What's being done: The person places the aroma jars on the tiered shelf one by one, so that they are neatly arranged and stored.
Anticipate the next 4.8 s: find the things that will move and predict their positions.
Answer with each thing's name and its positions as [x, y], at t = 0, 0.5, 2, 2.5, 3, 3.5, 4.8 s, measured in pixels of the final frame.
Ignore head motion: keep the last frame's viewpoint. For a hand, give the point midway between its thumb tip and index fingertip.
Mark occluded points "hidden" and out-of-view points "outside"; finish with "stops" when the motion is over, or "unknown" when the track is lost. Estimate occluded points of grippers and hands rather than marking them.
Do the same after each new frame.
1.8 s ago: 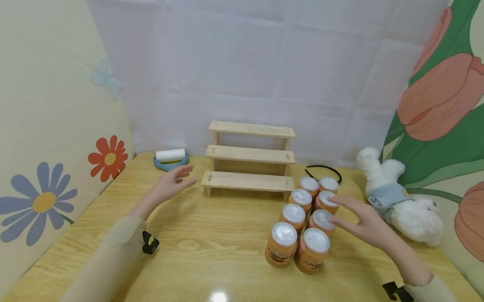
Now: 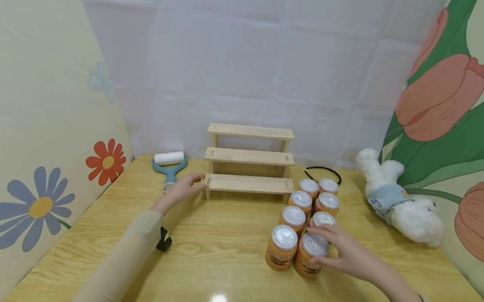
orange aroma jar with white lid: [312, 255] [312, 255] [318, 249] [321, 226] [313, 195] [298, 167] [259, 126]
right hand: [291, 244] [293, 244] [300, 236] [307, 210] [300, 181] [283, 155] [245, 113]

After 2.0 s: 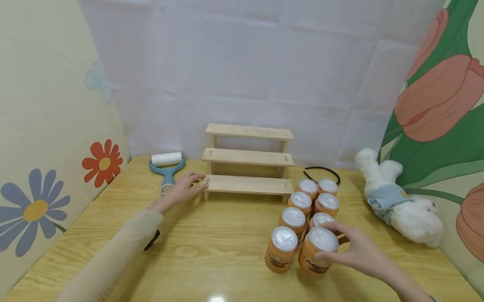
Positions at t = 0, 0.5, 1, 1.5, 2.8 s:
orange aroma jar with white lid: [318, 251] [321, 227] [313, 196] [297, 168] [258, 127]
right hand: [300, 237] [307, 212] [300, 182] [283, 156] [244, 113]

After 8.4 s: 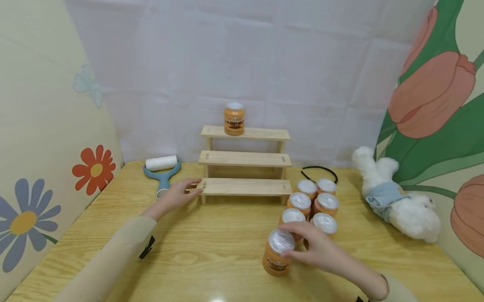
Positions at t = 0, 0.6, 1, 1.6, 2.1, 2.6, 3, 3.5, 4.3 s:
orange aroma jar with white lid: [278, 253] [273, 252] [271, 253] [274, 252] [285, 222] [289, 188] [291, 164] [282, 148] [270, 131]
right hand: [264, 240] [257, 241] [254, 242] [258, 241] [269, 210] [273, 177] [276, 151] [269, 135] [254, 121]

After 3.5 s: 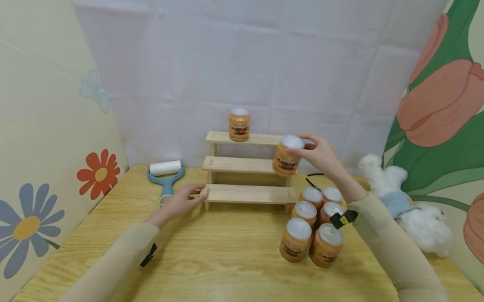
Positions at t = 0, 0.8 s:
orange aroma jar with white lid: [288, 155] [275, 137]
right hand: [274, 142] [259, 127]

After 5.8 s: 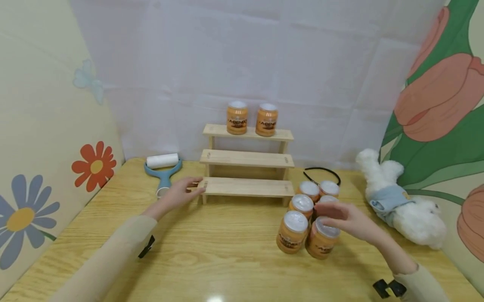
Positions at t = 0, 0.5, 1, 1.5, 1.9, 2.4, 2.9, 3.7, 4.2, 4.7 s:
orange aroma jar with white lid: [322, 237] [322, 236] [319, 237] [319, 237] [323, 238] [332, 221] [324, 206] [289, 178] [268, 161] [250, 148]
right hand: [301, 211] [304, 222] [301, 225] [302, 226] [306, 225] [318, 208] [310, 192] [275, 165] [252, 149] [233, 138]

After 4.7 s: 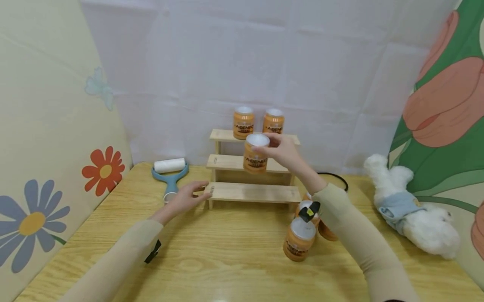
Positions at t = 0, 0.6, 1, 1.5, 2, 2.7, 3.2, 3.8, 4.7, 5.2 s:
orange aroma jar with white lid: [256, 154] [243, 152] [236, 152] [231, 150] stops
right hand: [240, 143] [226, 142] [220, 142] [216, 140] [215, 138] [215, 137] [221, 140] [243, 151] [279, 190] [287, 205]

